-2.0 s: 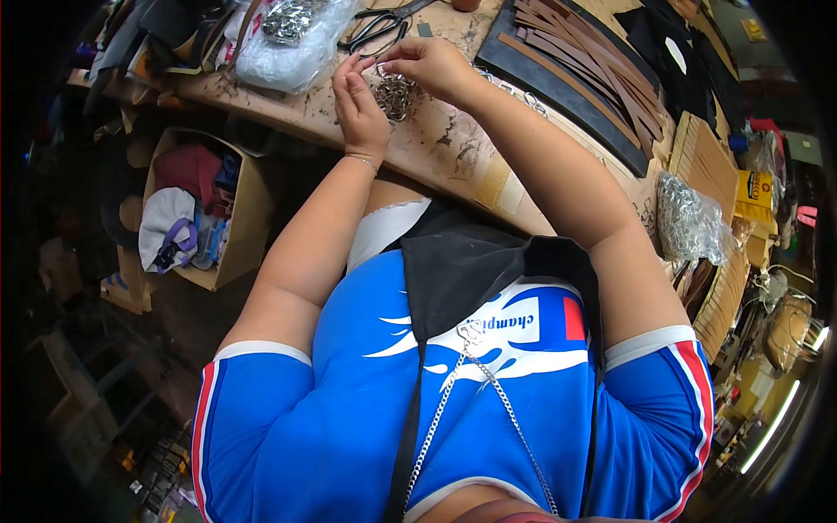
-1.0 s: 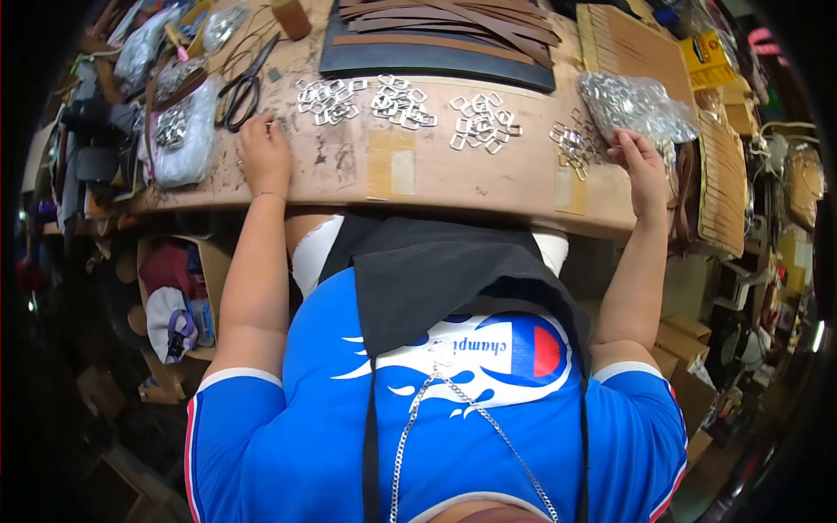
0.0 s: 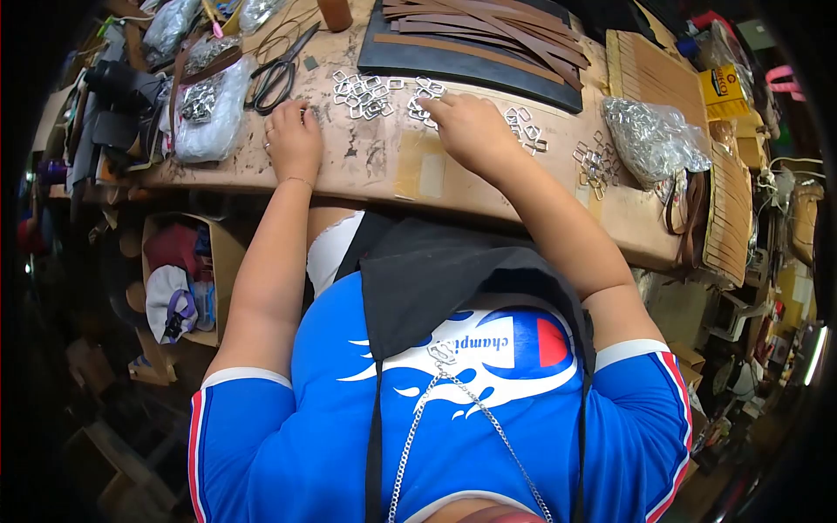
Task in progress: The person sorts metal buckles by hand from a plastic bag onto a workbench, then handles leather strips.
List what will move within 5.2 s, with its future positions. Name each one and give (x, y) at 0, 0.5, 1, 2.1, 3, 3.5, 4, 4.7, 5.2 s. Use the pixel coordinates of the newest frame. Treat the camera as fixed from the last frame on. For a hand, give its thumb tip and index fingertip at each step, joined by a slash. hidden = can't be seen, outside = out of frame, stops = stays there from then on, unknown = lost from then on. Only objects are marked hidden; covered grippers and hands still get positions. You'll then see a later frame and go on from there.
loose silver buckles: (421, 103) (421, 103) (434, 109) (448, 126) (430, 116) stops
small white bowl: hidden hidden hidden hidden hidden hidden hidden (145, 80) (168, 37)
black and grey water bottle: (120, 85) (120, 85) (120, 85) (120, 85) (110, 76) (103, 78) (110, 91) (100, 108) (105, 85)
left hand: (308, 114)/(303, 104) (313, 116)/(307, 104) (365, 114)/(356, 81) (417, 108)/(404, 81) (120, 61)/(85, 90) (113, 61)/(72, 87) (108, 75)/(67, 109) (82, 106)/(56, 162) (72, 97)/(53, 149)
right hand: (443, 121)/(427, 104) (371, 169)/(344, 157) (574, 163)/(590, 137) (487, 137)/(496, 108) (224, 65)/(208, 60) (164, 76)/(168, 78) (158, 86)/(164, 87) (151, 88)/(143, 77) (177, 58)/(183, 31)

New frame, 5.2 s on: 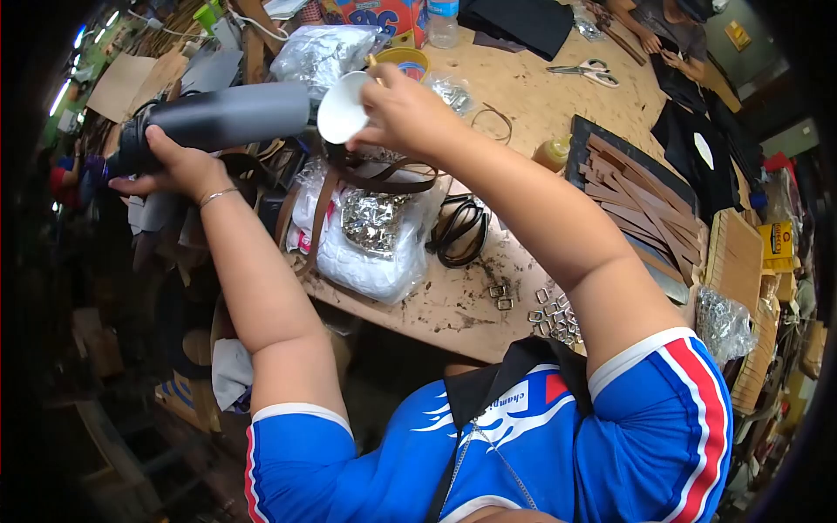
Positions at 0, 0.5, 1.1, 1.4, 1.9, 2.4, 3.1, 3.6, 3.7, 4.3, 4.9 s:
loose silver buckles: (556, 318) (556, 318) (556, 318) (556, 318) (596, 318) (610, 309) (625, 321) (627, 326) (629, 328) (602, 313) (614, 329)
small white bowl: (344, 109) (548, 279) (669, 344) (681, 348) stops
black and grey water bottle: (216, 120) (247, 129) (252, 123) (259, 138) stops
left hand: (159, 122)/(116, 181) (244, 97)/(167, 108) (262, 93)/(185, 98) (252, 111)/(183, 114) (566, 370)/(590, 312) (594, 338)/(592, 330) (678, 320)/(671, 320) (689, 354)/(697, 346) (687, 354)/(696, 347) (556, 311)/(551, 286) (615, 335)/(614, 306)
right hand: (353, 150)/(366, 110) (564, 337)/(586, 292) (648, 371)/(670, 365) (664, 360)/(684, 358) (591, 358)/(609, 318) (609, 338)/(615, 335) (685, 337)/(684, 333) (705, 339)/(701, 333) (707, 344)/(704, 337) (609, 374)/(632, 344) (623, 348)/(630, 319)

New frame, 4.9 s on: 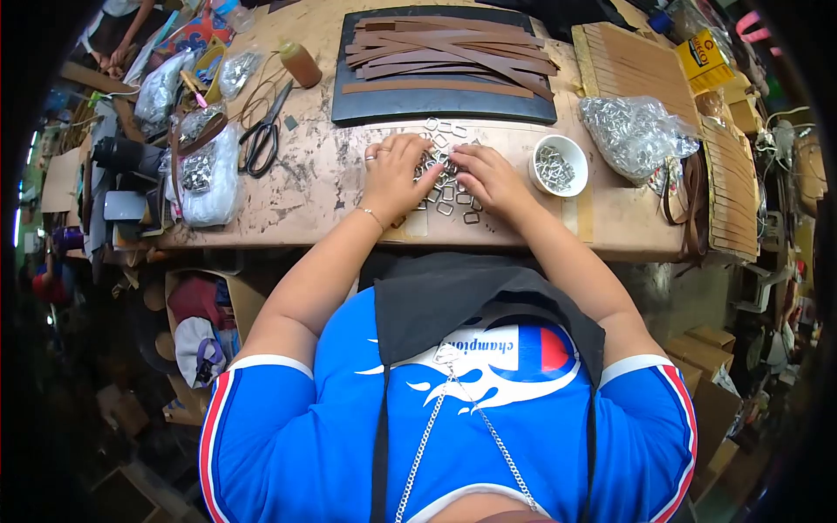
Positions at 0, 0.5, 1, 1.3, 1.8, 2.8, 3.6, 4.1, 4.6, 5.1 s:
loose silver buckles: (443, 170) (408, 176) (433, 178) (467, 171) (488, 177) (435, 161) (392, 180) (387, 179) (546, 169) (553, 170)
left hand: (441, 174)/(427, 145) (409, 208)/(390, 138) (443, 195)/(435, 158) (429, 181)/(427, 170) (503, 114)/(511, 116) (422, 199)/(406, 148) (364, 153)/(359, 128) (399, 178)/(386, 152) (462, 182)/(458, 170) (473, 190)/(486, 174)
right hand: (457, 184)/(455, 151) (424, 222)/(411, 168) (445, 176)/(450, 168) (517, 137)/(524, 137) (583, 139)/(575, 146) (453, 172)/(465, 132) (397, 216)/(381, 184) (429, 177)/(435, 173) (543, 140)/(554, 149) (562, 139)/(563, 149)

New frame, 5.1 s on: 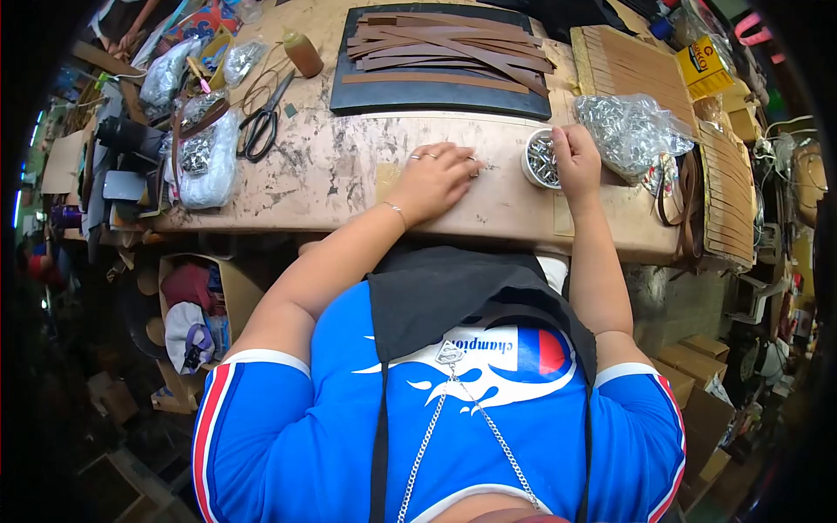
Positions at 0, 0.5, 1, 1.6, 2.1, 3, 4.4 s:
loose silver buckles: (544, 160) (547, 156) (562, 145) (564, 145) (573, 132) stops
small white bowl: (544, 160) (550, 156) (566, 145) (568, 146) (578, 134) stops
cream template strip: (438, 120) (438, 120) (438, 120) (438, 120) (438, 120) (438, 120) (427, 149)
left hand: (465, 180)/(478, 164) (422, 191)/(428, 180) (415, 184)/(402, 176) (420, 193)/(400, 200) (425, 147)/(403, 168) (461, 39)/(475, 54) (383, 118)/(383, 112)
right hand: (554, 131)/(556, 141) (545, 161)/(561, 141) (543, 157)/(569, 124) (546, 171)/(571, 134) (564, 158)/(575, 130) (452, 212)/(443, 199) (479, 149)/(471, 139)

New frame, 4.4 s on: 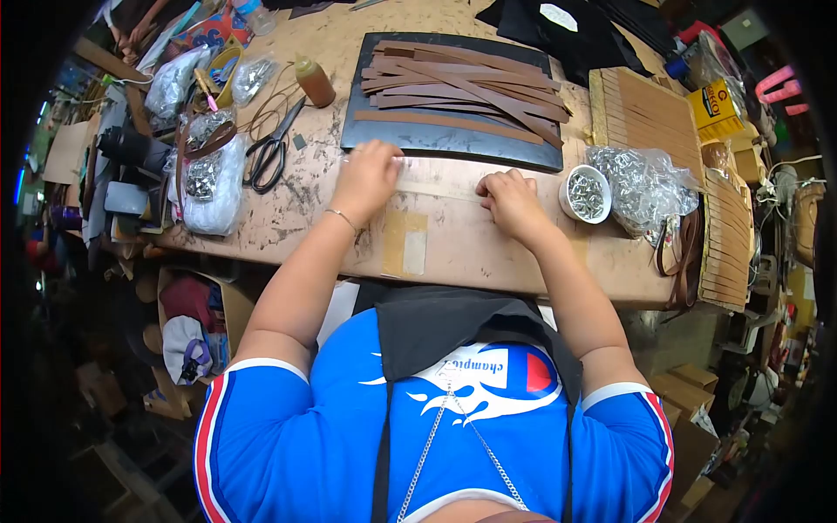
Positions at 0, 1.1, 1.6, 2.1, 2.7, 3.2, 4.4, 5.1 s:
black cutting mat: (454, 102) (454, 102) (459, 100) (453, 131) (447, 202) (439, 198) stops
pile of brown leather strips: (464, 85) (464, 85) (473, 92) (468, 116) (460, 188) (449, 170) (450, 106) (449, 83)
cream template strip: (435, 191) (444, 132) (451, 124) (441, 161) (435, 246) stops
left hand: (395, 164)/(396, 157) (398, 140)/(391, 133) (457, 38)/(440, 27) (453, 60)/(434, 53) (448, 132)/(422, 110) (437, 187)/(442, 138) (415, 192)/(428, 158) (402, 125)/(413, 104)
right hand: (488, 201)/(482, 190) (495, 148)/(497, 143) (475, 161)/(465, 134) (477, 199)/(455, 173) (470, 276)/(460, 252) (485, 188)/(488, 146) (490, 203)/(469, 178) (503, 153)/(483, 137)

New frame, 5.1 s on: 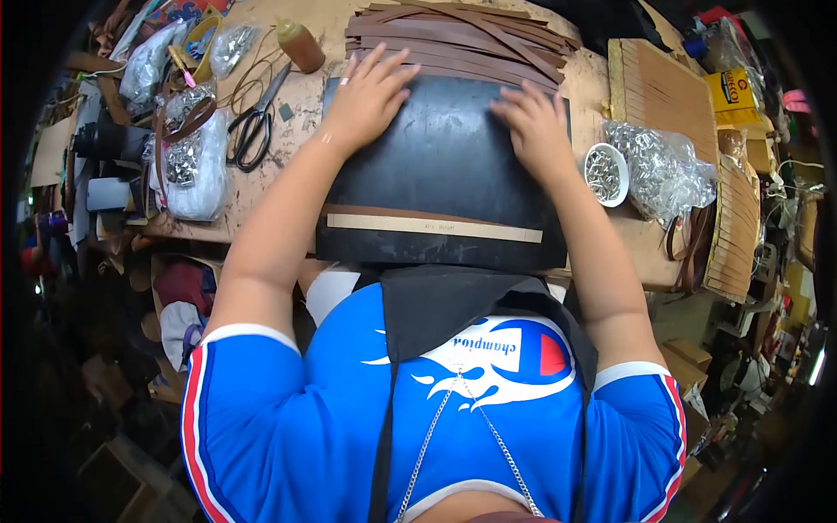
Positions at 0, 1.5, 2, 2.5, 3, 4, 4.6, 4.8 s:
cream template strip: (434, 226) (437, 164) (426, 163) stops
thin brown leather cord: (256, 78) (256, 78) (264, 57) (227, 55) (138, 109) (219, 229) hidden hidden
left hand: (402, 91)/(415, 66) (359, 157)/(356, 145) (245, 83)/(247, 76) (187, 24)/(189, 23) unknown
right hand: (515, 124)/(494, 105) (516, 178)/(513, 167) (508, 180)/(512, 168) (508, 181)/(512, 167) (484, 163)/(501, 132) (333, 167)/(324, 155) (395, 246)/(383, 240) (395, 246)/(385, 240)

